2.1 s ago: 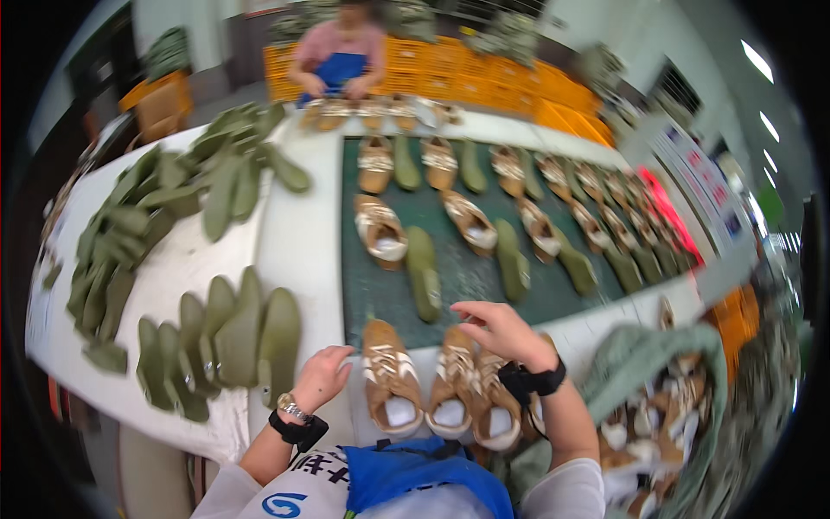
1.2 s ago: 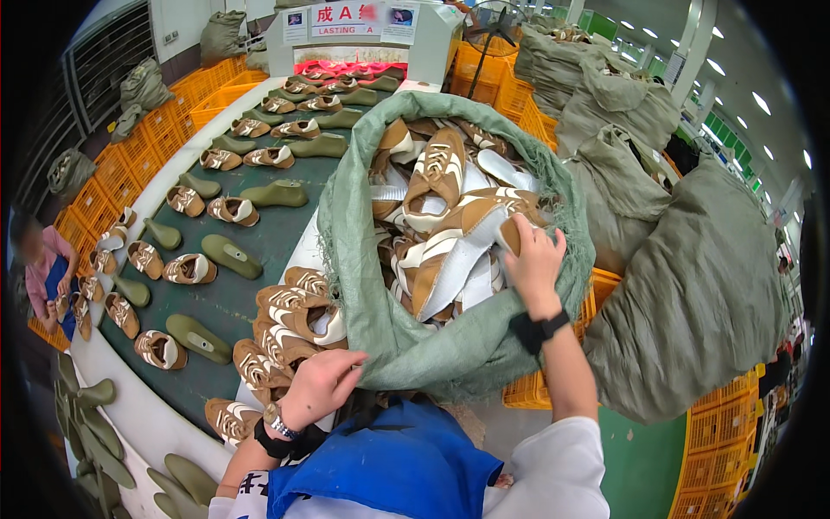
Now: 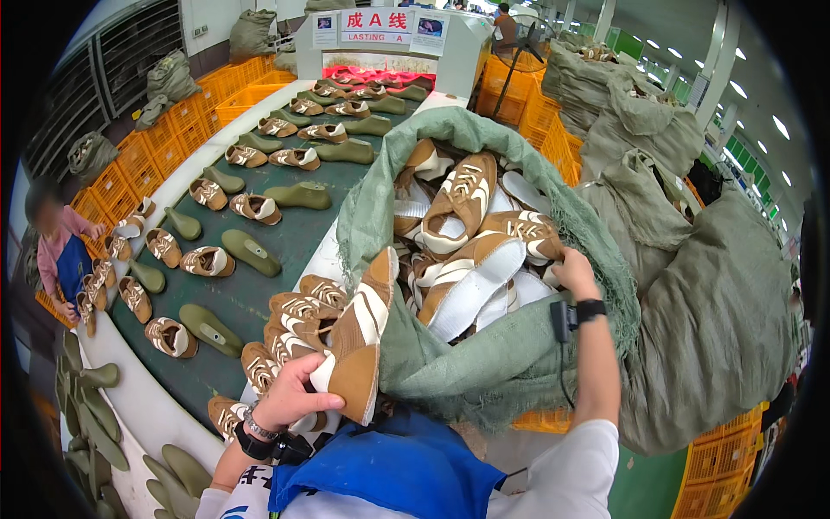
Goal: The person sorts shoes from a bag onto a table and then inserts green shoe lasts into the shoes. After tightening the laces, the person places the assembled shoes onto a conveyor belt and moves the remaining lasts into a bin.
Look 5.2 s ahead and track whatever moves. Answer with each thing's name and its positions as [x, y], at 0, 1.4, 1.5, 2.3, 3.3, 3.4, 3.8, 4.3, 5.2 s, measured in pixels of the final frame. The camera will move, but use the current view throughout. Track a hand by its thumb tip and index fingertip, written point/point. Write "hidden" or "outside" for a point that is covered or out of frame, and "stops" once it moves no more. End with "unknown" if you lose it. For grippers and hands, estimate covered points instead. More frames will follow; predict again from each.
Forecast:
brown and white sneaker: [359, 337] [293, 333] [289, 332] [249, 362] [223, 373] [234, 366] [267, 450] [230, 446] [200, 465]
brown and white sneaker: [525, 236] [509, 233] [506, 232] [409, 279] [282, 380] [266, 370] [200, 372] [177, 370] [108, 432]
brown and white sneaker: [473, 283] [473, 283] [473, 283] [473, 283] [473, 283] [473, 283] [473, 283] [423, 297] [191, 330]
left hand: [342, 403]/[341, 374] [304, 413]/[290, 389] [301, 413]/[287, 389] [268, 434]/[256, 408] [282, 424]/[270, 386] [305, 431]/[305, 397] [284, 423]/[275, 395] [211, 423]/[200, 391] [181, 415]/[175, 405]
right hand: [562, 263]/[562, 256] [523, 196]/[525, 201] [521, 193]/[524, 197] [499, 240]/[506, 222] [417, 391]/[427, 367] [398, 410]/[409, 390] [439, 293]/[430, 287] [443, 267]/[454, 258] [269, 207]/[240, 204]

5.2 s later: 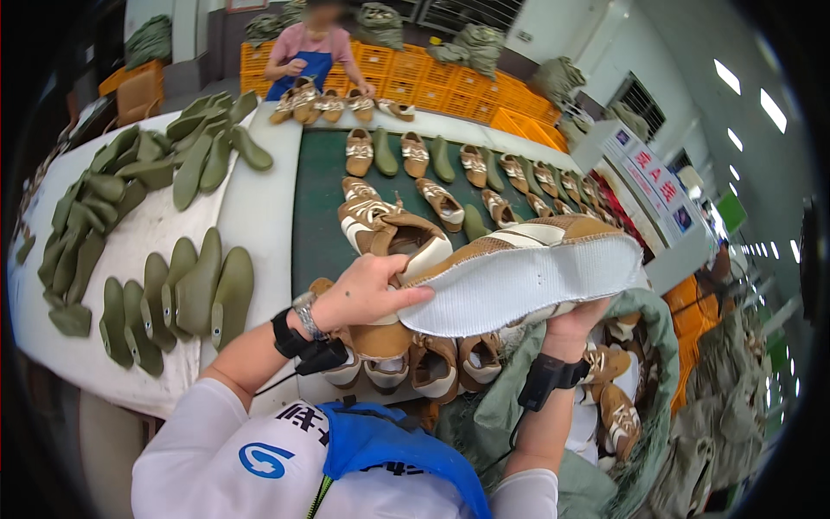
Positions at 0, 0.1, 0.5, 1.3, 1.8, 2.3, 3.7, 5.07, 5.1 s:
green woven sack: [584, 409] [584, 409] [584, 409] [584, 409] [584, 409] [584, 409] [560, 418] [542, 392] [542, 393]
brown and white sneaker: [377, 332] [363, 332] [301, 293] [216, 272] [211, 151] [214, 154] hidden hidden hidden
brown and white sneaker: [392, 230] [382, 235] [324, 202] [251, 194] [264, 155] [242, 157] hidden hidden hidden
brown and white sneaker: [519, 275] [498, 270] [436, 253] [333, 212] [283, 193] [256, 183] hidden hidden hidden
left hand: [429, 296]/[411, 279] [409, 287]/[400, 287] [344, 256]/[338, 252] [256, 243]/[234, 236] [236, 188]/[232, 175] [212, 182]/[224, 173] [492, 459]/[528, 453] [632, 297]/[632, 297] [633, 300]/[630, 303]
right hand: [608, 275]/[590, 250] [584, 265]/[570, 246] [562, 233]/[526, 214] [354, 256]/[348, 236] [282, 204]/[288, 195] [245, 213]/[241, 199] [538, 498]/[532, 500] [664, 375]/[658, 383] [663, 375]/[656, 383]

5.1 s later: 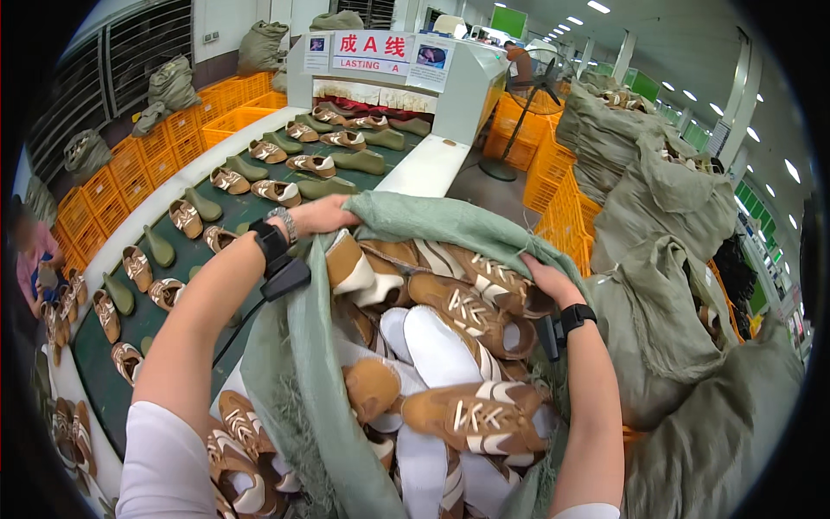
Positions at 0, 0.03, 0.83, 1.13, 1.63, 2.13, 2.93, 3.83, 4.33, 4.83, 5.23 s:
green woven sack: [415, 363] [417, 364] [407, 383] [412, 390] [416, 396] [412, 413] [415, 417] [400, 410] [428, 431] [427, 445] [397, 434]
left hand: [367, 218]/[374, 213] [372, 220]/[378, 221] [350, 269]/[355, 266] [325, 299]/[336, 292] [269, 331]/[266, 295] [248, 334]/[243, 321] [248, 324]/[255, 324] [505, 309]/[520, 282] [534, 363]/[526, 358] [564, 392]/[557, 374] [575, 392]/[575, 374]
right hand: [524, 254]/[529, 258] [522, 253]/[527, 259] [486, 296]/[477, 302] [538, 305]/[518, 313] [567, 413]/[577, 375] [576, 386]/[573, 376] [587, 413]/[582, 408] [573, 414]/[562, 411] [556, 428]/[543, 423] [551, 475]/[546, 466] [561, 491]/[554, 479]

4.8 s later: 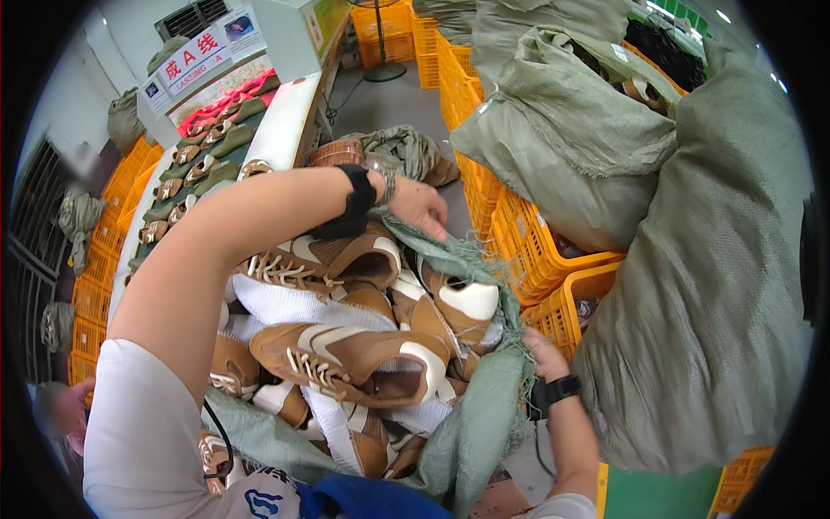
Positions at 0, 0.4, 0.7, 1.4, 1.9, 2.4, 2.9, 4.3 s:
green woven sack: [376, 357] [354, 360] [358, 331] [361, 348] [372, 289] [333, 345] [301, 402] [301, 402]
brown and white sneaker: [331, 257] [331, 257] [331, 257] [331, 257] [331, 257] [331, 257] [304, 232] [167, 477]
left hand: [444, 239]/[438, 223] [310, 240]/[328, 218] [330, 513]/[328, 489] outside [348, 513]/[350, 504] [213, 385]/[211, 378] outside [228, 513]/[209, 486]
right hand: [514, 339]/[503, 329] [530, 355]/[517, 343] [529, 377]/[514, 374] [491, 440]/[484, 428] [493, 430]/[500, 416] [442, 510]/[441, 492] [349, 351]/[350, 325] [210, 518]/[197, 487]

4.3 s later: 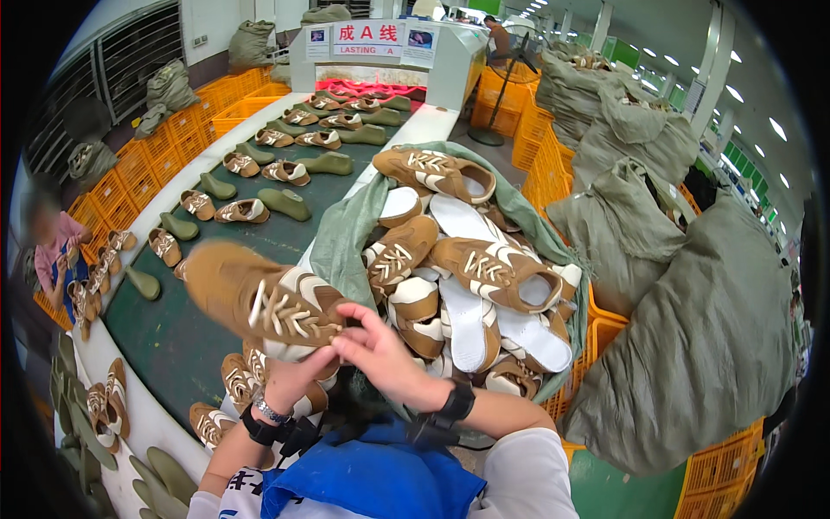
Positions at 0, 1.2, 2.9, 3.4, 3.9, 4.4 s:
brown and white sneaker: [266, 301] [263, 389] [335, 381] [262, 394] [297, 395] [311, 386]
brown and white sneaker: [497, 272] [532, 269] [419, 327] stops
brown and white sneaker: hidden hidden [289, 356] [244, 364] [271, 364] [325, 375]
brown and white sneaker: [468, 324] [468, 324] [468, 324] [467, 332] [335, 368] [347, 395]
left hand: [336, 358]/[329, 325] [250, 395]/[250, 369] [259, 379]/[278, 355] [223, 382]/[220, 354] [288, 388]/[268, 356] [320, 423]/[295, 383]
right hand: [337, 344]/[333, 312] [523, 309]/[505, 305] [322, 455]/[323, 450] [482, 332]/[485, 319] [375, 451]/[362, 438] [332, 488]/[323, 478]

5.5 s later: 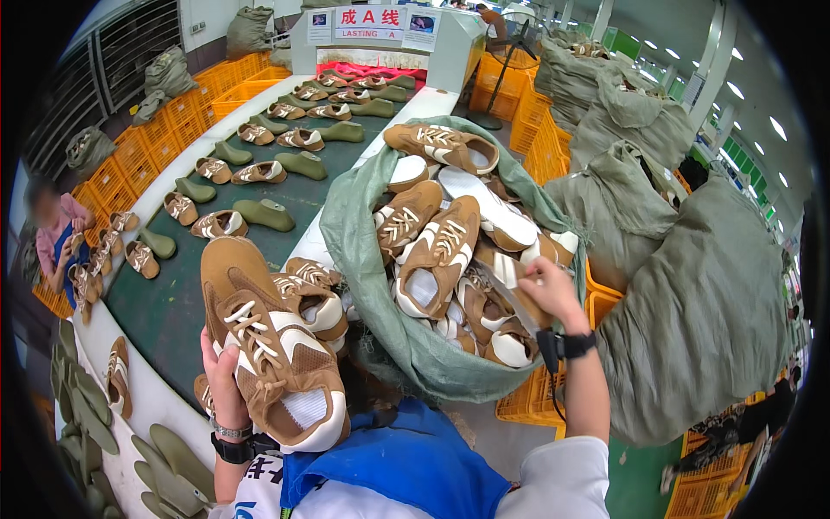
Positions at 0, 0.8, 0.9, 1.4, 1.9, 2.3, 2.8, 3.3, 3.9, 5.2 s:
brown and white sneaker: hidden [273, 365] [271, 367] [289, 397] [249, 400] [219, 454] [195, 499] [111, 409] [96, 372] [89, 394]
brown and white sneaker: hidden hidden hidden [270, 339] [215, 341] [184, 438] [167, 499] [95, 401] [88, 359] [77, 380]
brown and white sneaker: [272, 344] [285, 353] [284, 355] [262, 350] [216, 349] [172, 431] [150, 496] [96, 376] [110, 359] [99, 384]
brown and white sneaker: [512, 285] [324, 343] [329, 348] [253, 332] [185, 326] [133, 417] [127, 487] [66, 404] [70, 351] [67, 369]
brown and white sneaker: hidden [549, 306] [549, 306] [553, 343] [479, 194] [269, 192] [277, 335] [289, 324] [298, 315] [298, 315]
left hand: [230, 348]/[218, 317] [288, 381]/[286, 347] [289, 373]/[285, 341] [209, 349]/[231, 335] [192, 361]/[202, 348] [168, 451]/[157, 434] [160, 518]/[153, 509] [101, 385]/[88, 366] [109, 363]/[97, 347] [190, 466]/[173, 470]
right hand: [523, 284]/[533, 278] [340, 444]/[335, 436] [336, 442]/[332, 436] [577, 342]/[574, 336] [560, 224]/[560, 192] [284, 132]/[277, 145] [297, 363]/[285, 357] [252, 362]/[245, 350] [227, 355]/[227, 348] [211, 457]/[201, 429]

